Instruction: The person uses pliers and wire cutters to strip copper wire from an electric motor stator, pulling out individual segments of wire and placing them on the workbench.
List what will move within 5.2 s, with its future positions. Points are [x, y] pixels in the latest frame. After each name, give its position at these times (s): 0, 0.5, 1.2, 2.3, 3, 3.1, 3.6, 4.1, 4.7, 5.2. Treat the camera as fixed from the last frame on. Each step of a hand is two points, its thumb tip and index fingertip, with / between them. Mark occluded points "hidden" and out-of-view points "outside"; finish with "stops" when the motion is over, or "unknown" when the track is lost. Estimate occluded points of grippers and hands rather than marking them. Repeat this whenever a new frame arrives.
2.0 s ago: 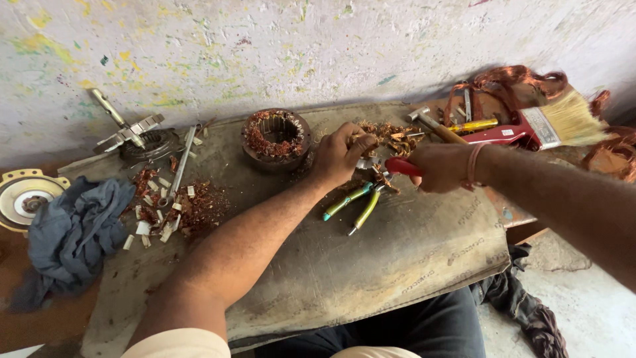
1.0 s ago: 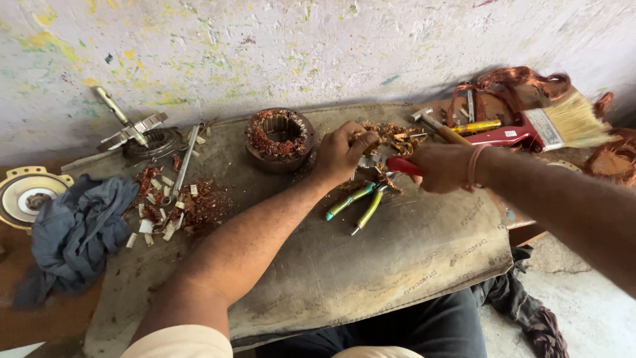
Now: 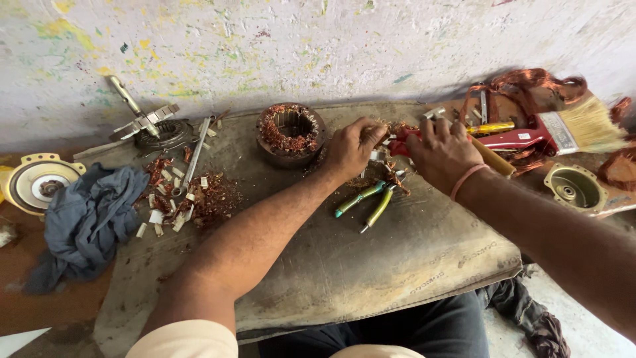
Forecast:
red-handled cutting pliers: [401, 146] [424, 139] [457, 163] [399, 184] [411, 161] [410, 164] [395, 161] [405, 158] [389, 157] [435, 150]
small silver motor stator: [373, 144] [376, 155] [364, 150] [360, 151] [370, 146] [370, 141] [363, 137] [367, 143] [361, 139] [372, 148]
left hand: [379, 129]/[377, 130] [392, 150]/[385, 145] [365, 119]/[371, 130] [365, 119]/[363, 135] [382, 137]/[377, 119] [378, 136]/[374, 118] [371, 126]/[367, 121] [373, 128]/[372, 128] [368, 124]/[368, 123] [371, 151]/[376, 116]
right hand: [408, 157]/[416, 135] [437, 156]/[440, 138] [469, 183]/[466, 170] [403, 209]/[414, 203] [418, 177]/[426, 172] [418, 181]/[424, 182] [388, 178]/[403, 177] [430, 175]/[422, 171] [385, 177]/[398, 175] [441, 170]/[447, 164]

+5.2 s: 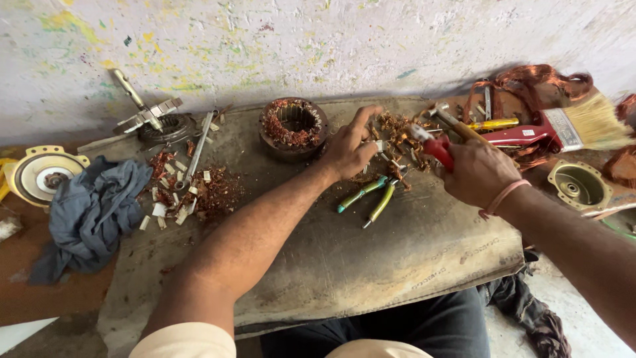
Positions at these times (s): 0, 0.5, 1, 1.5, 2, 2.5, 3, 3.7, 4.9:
red-handled cutting pliers: [435, 148] [429, 159] [432, 157] [420, 160] [417, 156] [401, 157] [405, 154] [454, 155] [453, 166]
small silver motor stator: [372, 145] [369, 158] [369, 162] [369, 163] [367, 157] [364, 149] [364, 149] [365, 137] [395, 139]
left hand: [371, 149]/[377, 113] [373, 169]/[384, 115] [374, 168]/[387, 115] [373, 167]/[387, 120] [378, 161]/[374, 111] [375, 149]/[366, 110] [376, 152]/[371, 106] [368, 136]/[372, 123] [375, 151]/[386, 128]
right hand: [441, 168]/[448, 162] [446, 181]/[440, 169] [454, 171]/[443, 161] [440, 170]/[416, 157] [429, 164]/[425, 161] [400, 176]/[414, 176] [417, 170]/[423, 173] [467, 175]/[457, 159] [387, 145]/[389, 112]

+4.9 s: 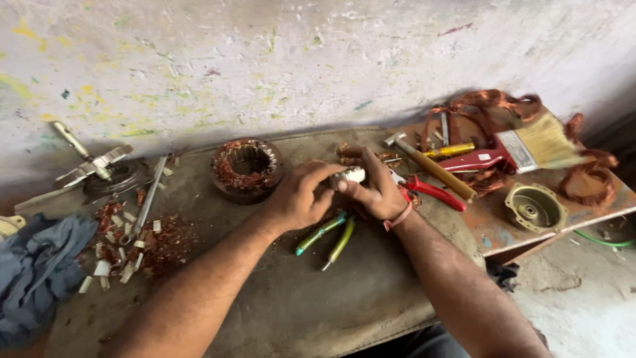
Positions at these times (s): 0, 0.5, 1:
small silver motor stator: [349, 178] [333, 179] [330, 182]
left hand: [330, 191]/[339, 168] [324, 182]/[319, 178] [322, 182]/[322, 160]
right hand: [341, 185]/[342, 151] [458, 157]/[445, 147] [463, 152]/[456, 143]

